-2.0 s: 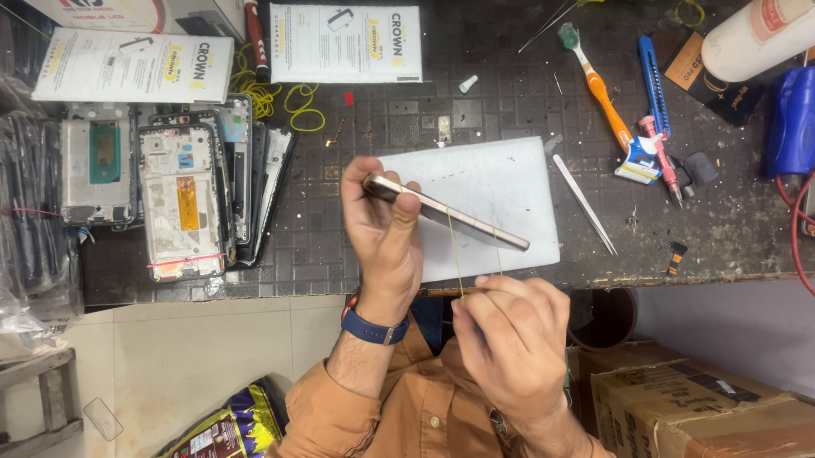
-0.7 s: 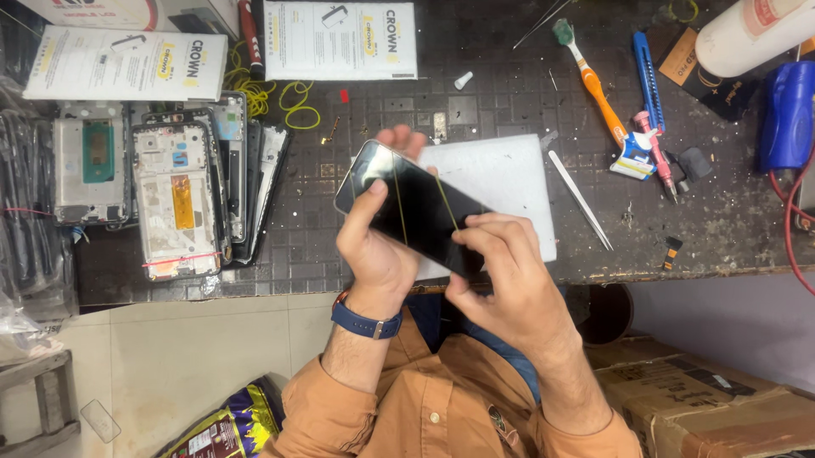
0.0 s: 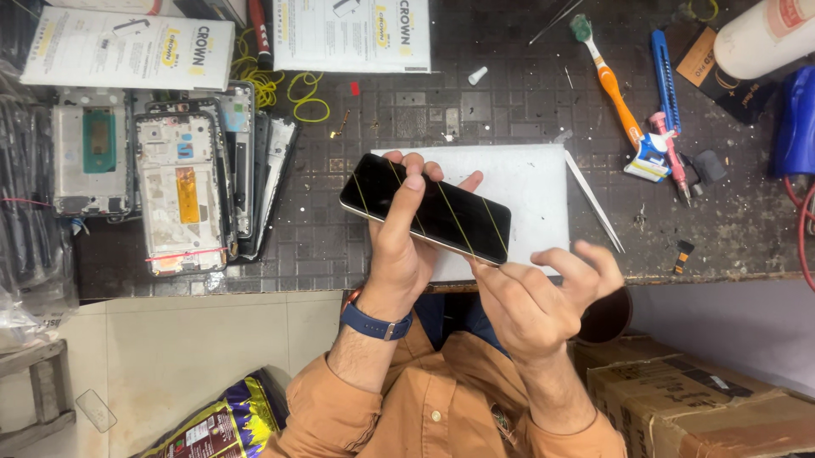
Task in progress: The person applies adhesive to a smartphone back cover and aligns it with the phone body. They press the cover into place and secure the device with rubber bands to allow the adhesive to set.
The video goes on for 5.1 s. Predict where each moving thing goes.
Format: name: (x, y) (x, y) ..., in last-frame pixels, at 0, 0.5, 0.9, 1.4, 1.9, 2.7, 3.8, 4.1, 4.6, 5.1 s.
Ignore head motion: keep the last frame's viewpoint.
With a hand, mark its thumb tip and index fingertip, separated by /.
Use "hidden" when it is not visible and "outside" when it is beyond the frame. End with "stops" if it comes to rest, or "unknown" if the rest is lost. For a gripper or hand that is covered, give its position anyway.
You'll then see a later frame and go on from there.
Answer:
smartphone with black screen and gold back: (427, 210) (420, 208) (416, 206) (413, 219) (417, 226) (422, 206) (405, 206) (414, 201) (419, 222) (449, 244)
yellow rubber band: (447, 211) (443, 212) (438, 208) (427, 226) (434, 232) (438, 209) (420, 210) (429, 205) (430, 233) (452, 230)
yellow rubber band: hidden hidden hidden hidden hidden hidden hidden hidden outside (481, 136)
left hand: (422, 181)/(405, 158) (397, 173)/(396, 160) (386, 172)/(392, 160) (383, 183)/(393, 157) (406, 193)/(418, 155) (422, 181)/(426, 142) (410, 182)/(419, 154) (409, 173)/(428, 159) (337, 178)/(431, 141) (390, 162)/(499, 163)
right hand: (467, 261)/(483, 274) (473, 252)/(477, 263) (477, 268)/(468, 255) (520, 292)/(504, 294) (361, 71)/(346, 43) (291, 70)/(290, 64) (251, 29)/(234, 21) (238, 21)/(230, 13) outside (471, 136)/(472, 139)

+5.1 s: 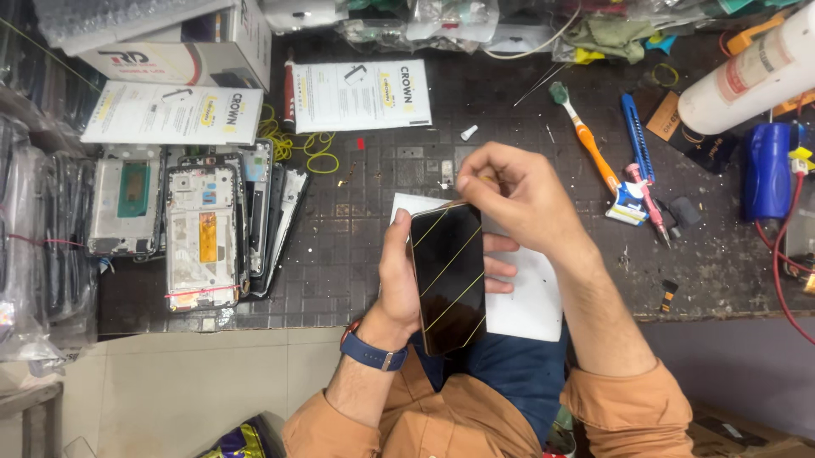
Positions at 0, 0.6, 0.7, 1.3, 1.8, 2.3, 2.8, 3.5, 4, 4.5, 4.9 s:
yellow rubber band: (451, 265) (458, 307) (460, 306) (453, 305) (452, 301) (453, 310) (455, 309) (454, 303) (451, 295) (452, 291) (448, 286)
yellow rubber band: (474, 184) (445, 196) (447, 197) (453, 210) (458, 222) (459, 215) (429, 237) (446, 236) (523, 283) (565, 292) (546, 274)
left hand: (396, 206)/(490, 207) (414, 208)/(500, 229) (419, 209)/(501, 229) (420, 212)/(479, 222) (388, 208)/(482, 211) (400, 212)/(495, 223) (397, 210)/(496, 232) (404, 206)/(483, 217) (379, 206)/(464, 204) (379, 209)/(462, 199) (374, 210)/(452, 197)
right hand: (465, 185)/(466, 187) (421, 210)/(419, 201) (423, 213)/(420, 203) (411, 253)/(412, 241) (475, 214)/(458, 186) (467, 214)/(466, 201) (433, 239)/(435, 224) (466, 261)/(476, 250) (672, 369)/(657, 333) (809, 375)/(745, 383) (719, 337)/(691, 341)

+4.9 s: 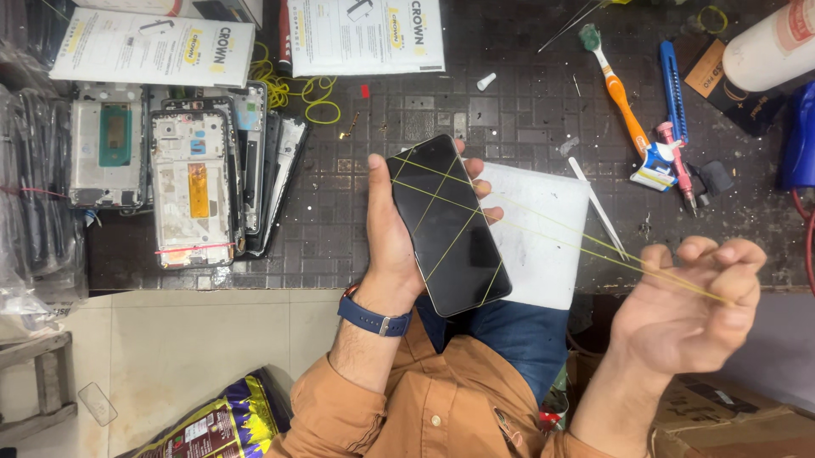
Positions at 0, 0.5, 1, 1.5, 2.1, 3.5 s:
smartphone with black screen and gold back: (448, 225) (462, 226) (454, 230) (445, 236) (467, 232) (478, 233)
yellow rubber band: (451, 244) (461, 246) (452, 249) (445, 258) (466, 254) hidden
yellow rubber band: (560, 234) (558, 232) (552, 244) (508, 247) (506, 238) (484, 292)
left hand: (371, 158)/(459, 146) (387, 164)/(456, 145) (384, 167)/(434, 146) (375, 168)/(428, 149) (419, 166)/(456, 142) (466, 193)/(479, 150)
right hand: (744, 306)/(706, 308) (651, 289)/(687, 291) (677, 317)/(658, 299) (576, 339)/(594, 315) (529, 315)/(574, 303) (482, 331)/(507, 330)

